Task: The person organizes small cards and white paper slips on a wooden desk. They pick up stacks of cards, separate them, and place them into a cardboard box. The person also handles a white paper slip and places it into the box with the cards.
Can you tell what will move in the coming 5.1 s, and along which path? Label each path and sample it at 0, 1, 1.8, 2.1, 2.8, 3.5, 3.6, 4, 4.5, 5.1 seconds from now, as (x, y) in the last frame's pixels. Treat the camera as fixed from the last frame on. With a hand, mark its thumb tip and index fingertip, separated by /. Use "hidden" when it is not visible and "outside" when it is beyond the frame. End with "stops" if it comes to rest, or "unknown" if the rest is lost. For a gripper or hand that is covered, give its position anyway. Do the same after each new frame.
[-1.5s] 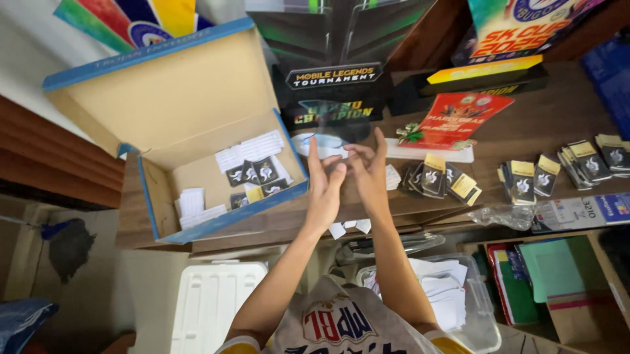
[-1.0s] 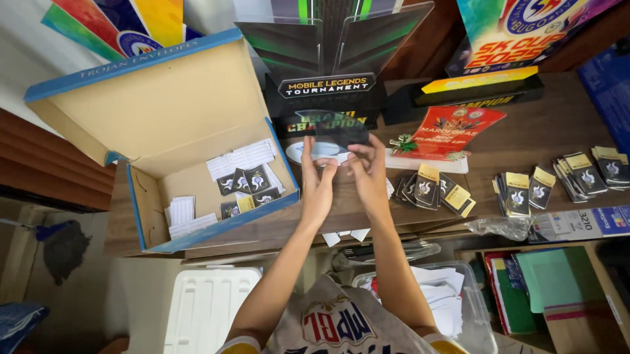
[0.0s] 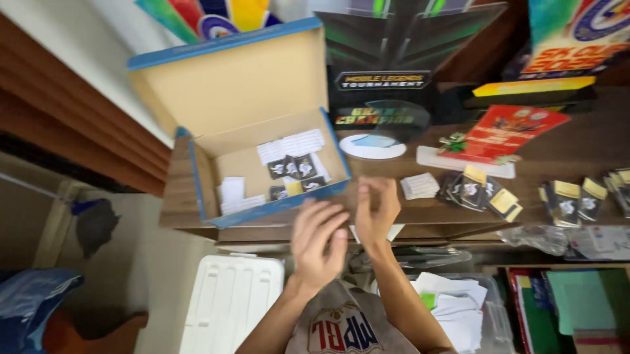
stack of short black cards with white backs: (419, 186) (419, 186) (419, 186) (419, 186) (419, 186) (393, 203) (391, 202) (398, 206) (385, 227) (375, 231)
left hand: (345, 229)/(345, 214) (285, 245)/(276, 225) (364, 252)/(373, 237) (383, 236)/(390, 222) (391, 219)/(390, 192) (383, 214)/(381, 180) (380, 216)/(380, 182) (382, 226)/(391, 191) (378, 230)/(389, 222) (366, 216)/(385, 225)
right hand: (364, 185)/(366, 181) (304, 230)/(302, 219) (369, 272)/(371, 269) (394, 268)/(396, 263) (416, 246)/(408, 240) (408, 238)/(403, 228) (408, 238)/(403, 227) (408, 230)/(406, 222) (373, 248)/(393, 203) (369, 249)/(377, 211)

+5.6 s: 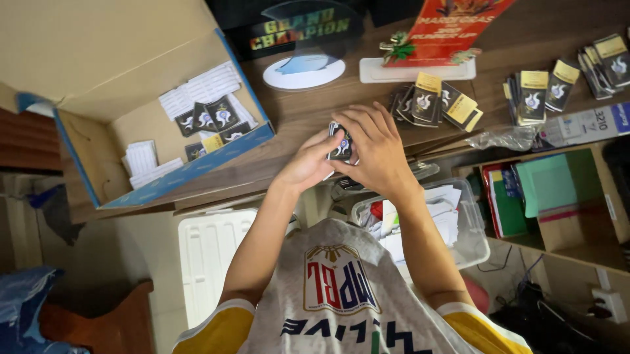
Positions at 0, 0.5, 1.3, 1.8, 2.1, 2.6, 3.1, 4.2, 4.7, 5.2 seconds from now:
stack of long black-and-gold cards: (216, 82) (216, 82) (216, 82) (216, 82) (216, 82) (216, 82) (216, 82) (195, 89) (194, 99) (120, 117)
left hand: (336, 134)/(350, 132) (340, 136)/(347, 131) (349, 146)/(313, 105) (347, 186)/(329, 136) (257, 161)/(258, 145) (197, 100)/(190, 83) (201, 92)/(198, 79) (202, 96)/(195, 73) (205, 98)/(196, 75) (205, 100)/(192, 73)
right hand: (332, 163)/(336, 116) (331, 164)/(335, 112) (345, 155)/(338, 112) (333, 148)/(332, 102) (259, 132)/(243, 106) (234, 78)/(221, 67) (237, 75)/(223, 59) (245, 78)/(224, 62) (238, 68)/(225, 63) (214, 71)/(196, 69)

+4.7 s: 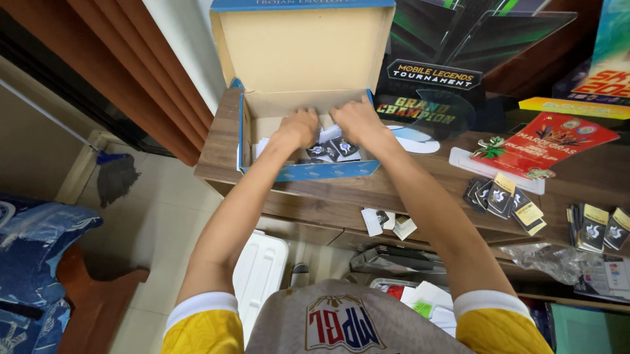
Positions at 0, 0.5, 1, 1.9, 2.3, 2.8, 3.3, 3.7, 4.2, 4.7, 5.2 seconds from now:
stack of long black-and-gold cards: (333, 132) (331, 118) (352, 101) (414, 182) (467, 248) (452, 250) (447, 248) (431, 251) (431, 253) (430, 253) (425, 264)
stack of short black cards with white backs: hidden hidden (320, 113) (370, 160) (381, 177) (392, 192) (401, 194) stops
left hand: (307, 136)/(308, 117) (306, 137)/(308, 114) (315, 125)/(319, 110) (382, 169)/(378, 149) (426, 230)/(434, 195) (410, 206)/(387, 175) (423, 250)/(417, 191) (416, 289)/(446, 217) (416, 283)/(453, 220) (418, 286)/(449, 246) (413, 292)/(434, 262)
right hand: (348, 127)/(339, 119) (344, 120)/(336, 113) (347, 112)/(351, 94) (423, 185)/(388, 154) (450, 243)/(451, 239) (443, 248)/(430, 229) (442, 248)/(423, 229) (411, 250)/(397, 241) (411, 250)/(395, 241) (411, 256)/(399, 243) (413, 267)/(401, 247)

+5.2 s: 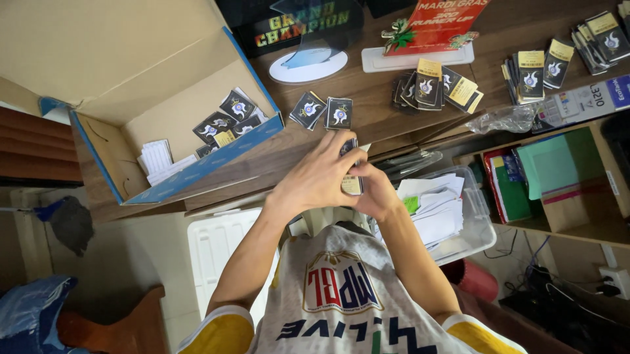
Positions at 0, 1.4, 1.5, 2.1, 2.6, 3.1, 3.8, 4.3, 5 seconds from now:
stack of long black-and-gold cards: (351, 167) (358, 133) (359, 129) (353, 119) (353, 116) (347, 90) stops
stack of long black-and-gold cards: (156, 156) (156, 156) (156, 156) (156, 156) (156, 156) (156, 156) (151, 150) (149, 118) hidden
left hand: (356, 197)/(361, 159) (359, 161)/(364, 129) (359, 158)/(365, 124) (352, 148)/(359, 90) (354, 144)/(358, 88) (367, 144)/(359, 95) (104, 168)/(94, 145) (106, 138)/(79, 107) (107, 116)/(66, 89)
right hand: (353, 171)/(336, 157) (357, 149)/(352, 138) (357, 145)/(357, 134) (354, 132)/(360, 118) (358, 138)/(363, 118) (374, 135)/(383, 114) (166, 138)/(163, 131) (158, 125)/(152, 122) (157, 116)/(144, 116)

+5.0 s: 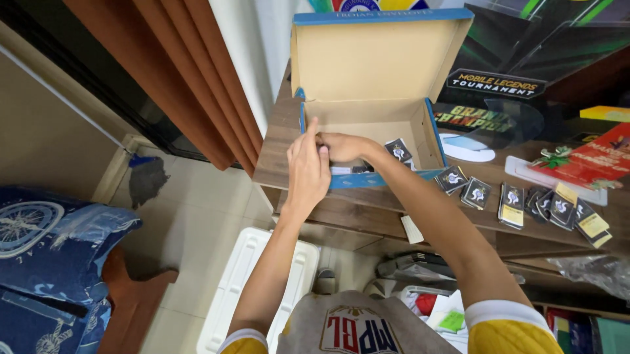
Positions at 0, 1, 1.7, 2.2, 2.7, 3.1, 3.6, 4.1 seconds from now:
stack of long black-and-gold cards: hidden (408, 202) (451, 255) (457, 258) (453, 259) (448, 258) (450, 257) (445, 254)
left hand: (323, 149)/(315, 120) (395, 184)/(410, 166) (443, 243)/(452, 215) (456, 255)/(458, 219) (449, 245)/(458, 224) (443, 238)/(461, 225) (440, 233)/(461, 223) (441, 241)/(451, 222)
right hand: (321, 155)/(309, 149) (405, 234)/(406, 216) (423, 284)/(464, 225) (424, 286)/(469, 229) (419, 290)/(464, 230) (419, 288)/(465, 236) (429, 292)/(465, 234) (419, 284)/(467, 229)

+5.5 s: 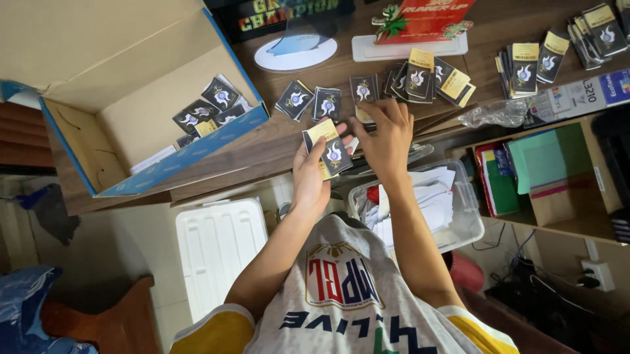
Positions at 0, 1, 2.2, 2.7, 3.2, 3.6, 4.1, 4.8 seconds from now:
stack of long black-and-gold cards: (327, 149) (321, 155) (344, 164) (360, 145) (369, 125) (364, 120) (361, 97) (356, 62)
loose bunch of short black cards: (210, 111) (210, 111) (210, 111) (210, 111) (210, 111) (210, 111) (210, 111) (181, 87)
left hand: (321, 137)/(328, 119) (306, 134)/(335, 121) (346, 150)/(352, 120) (353, 155)/(353, 119) (363, 166)/(349, 122) (377, 171)/(353, 124) (353, 187)/(349, 146) (200, 89)/(184, 72)
right hand: (355, 120)/(359, 104) (381, 153)/(376, 144) (338, 196)/(346, 131) (354, 179)/(360, 110) (364, 158)/(368, 89) (360, 155)/(357, 93) (344, 156)/(328, 110) (214, 79)/(199, 63)

